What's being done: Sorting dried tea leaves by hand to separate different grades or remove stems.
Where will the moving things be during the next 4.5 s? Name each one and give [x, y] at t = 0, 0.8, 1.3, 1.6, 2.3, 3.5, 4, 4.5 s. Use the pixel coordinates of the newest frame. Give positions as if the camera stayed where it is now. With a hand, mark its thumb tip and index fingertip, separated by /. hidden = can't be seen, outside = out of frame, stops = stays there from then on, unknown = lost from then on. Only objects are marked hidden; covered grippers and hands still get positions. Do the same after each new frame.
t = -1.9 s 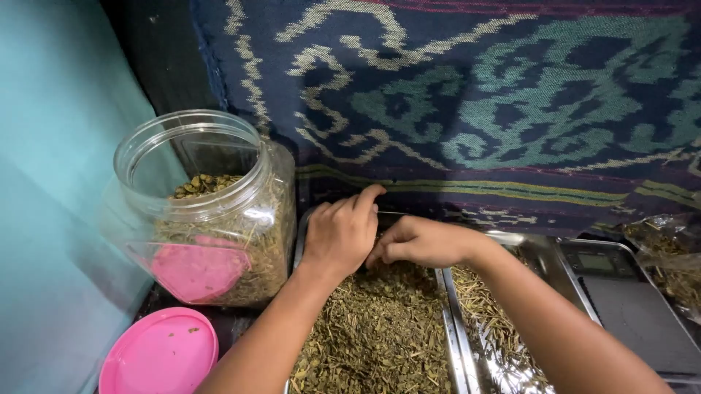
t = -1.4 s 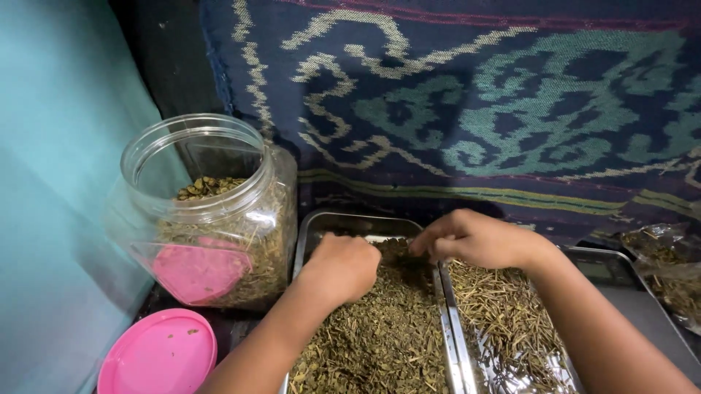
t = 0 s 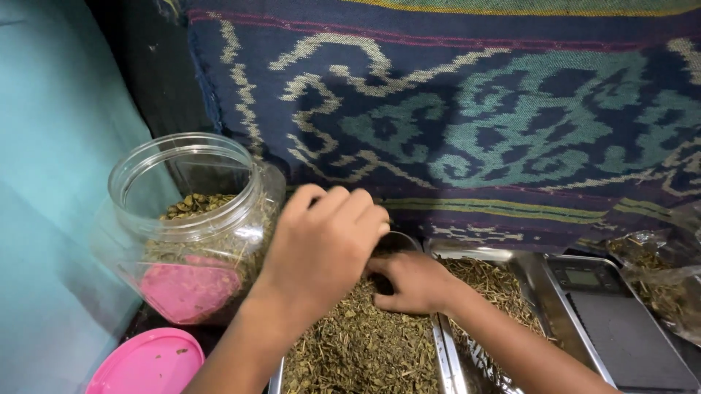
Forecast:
left hand: [382, 222]/[375, 221] [228, 154]/[234, 158] [234, 145]/[245, 146] [385, 240]/[376, 248] [345, 287]/[342, 287] [348, 278]/[350, 289] [339, 274]/[344, 287] [356, 278]/[351, 292]
right hand: [381, 300]/[380, 283] [382, 296]/[372, 277] [380, 296]/[372, 280] [378, 300]/[382, 271] [379, 292]/[376, 277] [375, 271]/[368, 271] [375, 319]/[366, 308] [388, 278]/[385, 276]

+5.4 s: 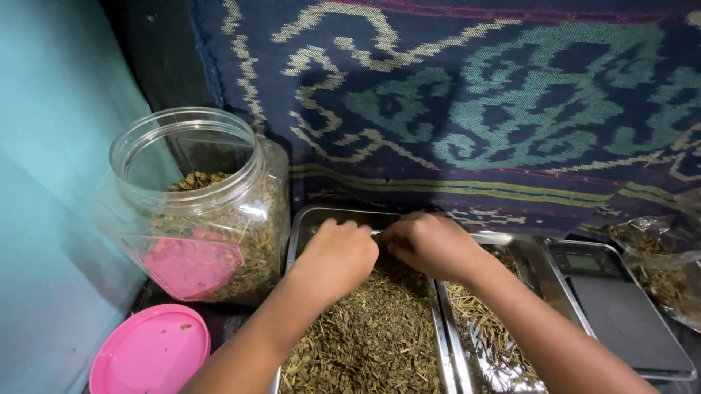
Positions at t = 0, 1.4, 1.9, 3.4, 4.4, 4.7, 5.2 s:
left hand: [355, 253]/[357, 258] [351, 237]/[357, 249] [402, 214]/[382, 223] [347, 198]/[338, 183] [375, 262]/[354, 257] [370, 263]/[349, 257] [375, 273]/[362, 267]
right hand: [397, 252]/[392, 243] [383, 239]/[378, 240] [381, 248]/[380, 245] [371, 279]/[362, 263] [380, 274]/[382, 267] [387, 264]/[381, 253] [408, 355]/[403, 344]

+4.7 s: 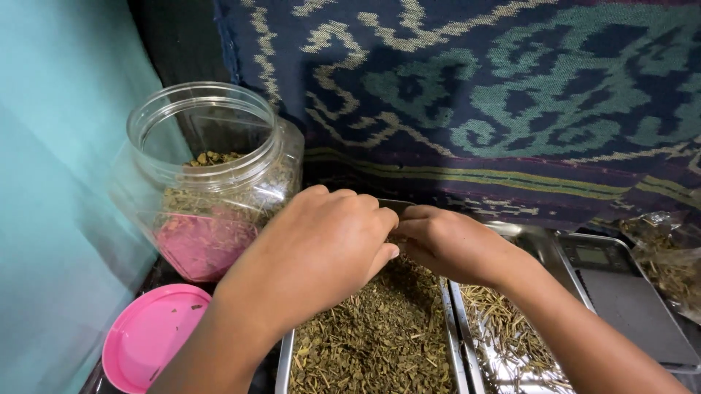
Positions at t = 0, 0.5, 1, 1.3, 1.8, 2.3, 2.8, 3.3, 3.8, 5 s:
left hand: [393, 247]/[370, 240] [394, 259]/[380, 252] [364, 248]/[360, 254] [352, 249]/[351, 255] [359, 248]/[360, 259] [317, 137]/[331, 144] [371, 143]/[379, 107] [423, 199]/[421, 174] [449, 210]/[441, 190] [396, 241]/[398, 244]
right hand: [403, 251]/[397, 240] [421, 342]/[416, 331] [496, 278]/[502, 288] [458, 264]/[446, 250] [388, 252]/[389, 240] [385, 243]/[381, 238] [388, 244]/[381, 236] [389, 251]/[398, 248] [386, 253]/[387, 244] [390, 244]/[389, 241]

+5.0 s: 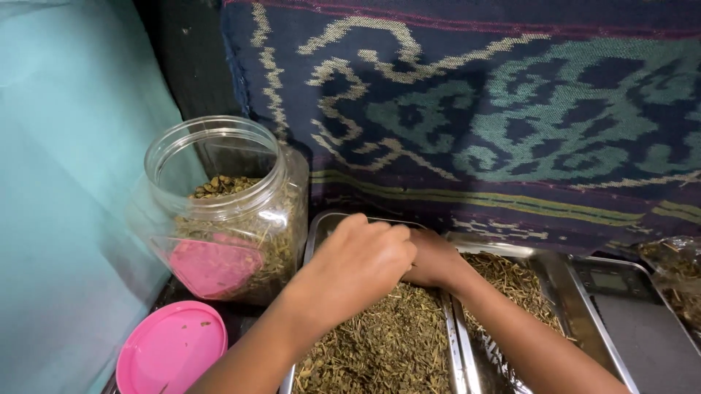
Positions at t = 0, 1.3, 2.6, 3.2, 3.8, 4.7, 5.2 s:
pinch of dried tea leaves: hidden hidden [233, 132] [241, 162] hidden hidden hidden
left hand: [393, 261]/[395, 264] [380, 290]/[375, 297] [244, 134]/[241, 127] [221, 141]/[230, 141] [432, 252]/[412, 254] [370, 271]/[360, 272] [367, 256]/[361, 268]
right hand: [393, 262]/[392, 259] [386, 264]/[383, 255] [387, 260]/[384, 257] [386, 261]/[385, 256] [389, 261]/[396, 251] [380, 256]/[381, 247] [382, 257]/[381, 246]

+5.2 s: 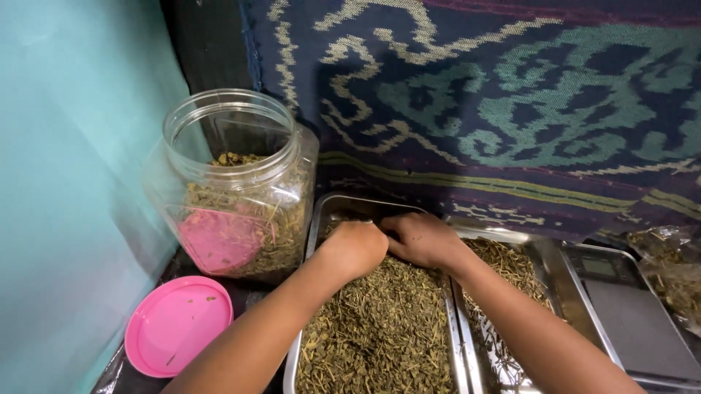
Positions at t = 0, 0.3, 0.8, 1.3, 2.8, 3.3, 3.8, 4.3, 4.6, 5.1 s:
left hand: [369, 241]/[363, 252] [362, 240]/[358, 253] [363, 238]/[357, 255] [370, 240]/[365, 259] [350, 237]/[344, 250] [349, 234]/[346, 254] [351, 234]/[346, 255] [351, 244]/[347, 250] [347, 235]/[346, 251] [349, 236]/[347, 254]
right hand: [384, 241]/[383, 232] [383, 241]/[383, 230] [386, 241]/[383, 230] [388, 244]/[385, 235] [389, 236]/[379, 233] [381, 265]/[378, 259] [393, 238]/[390, 238] [477, 255]/[475, 261] [402, 258]/[399, 244] [395, 252]/[395, 246]

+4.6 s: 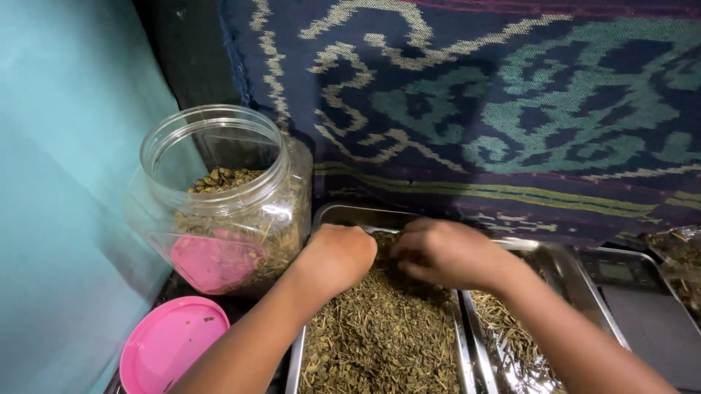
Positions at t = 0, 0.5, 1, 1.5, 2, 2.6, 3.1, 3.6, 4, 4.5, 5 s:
right hand: [406, 269]/[403, 255] [399, 264]/[399, 257] [488, 286]/[477, 277] [383, 255]/[382, 250] [400, 248]/[381, 259] [395, 294]/[390, 282] [407, 276]/[400, 275] [411, 260]/[402, 263] [419, 246]/[419, 245] [421, 235]/[425, 241] [414, 233]/[420, 239]

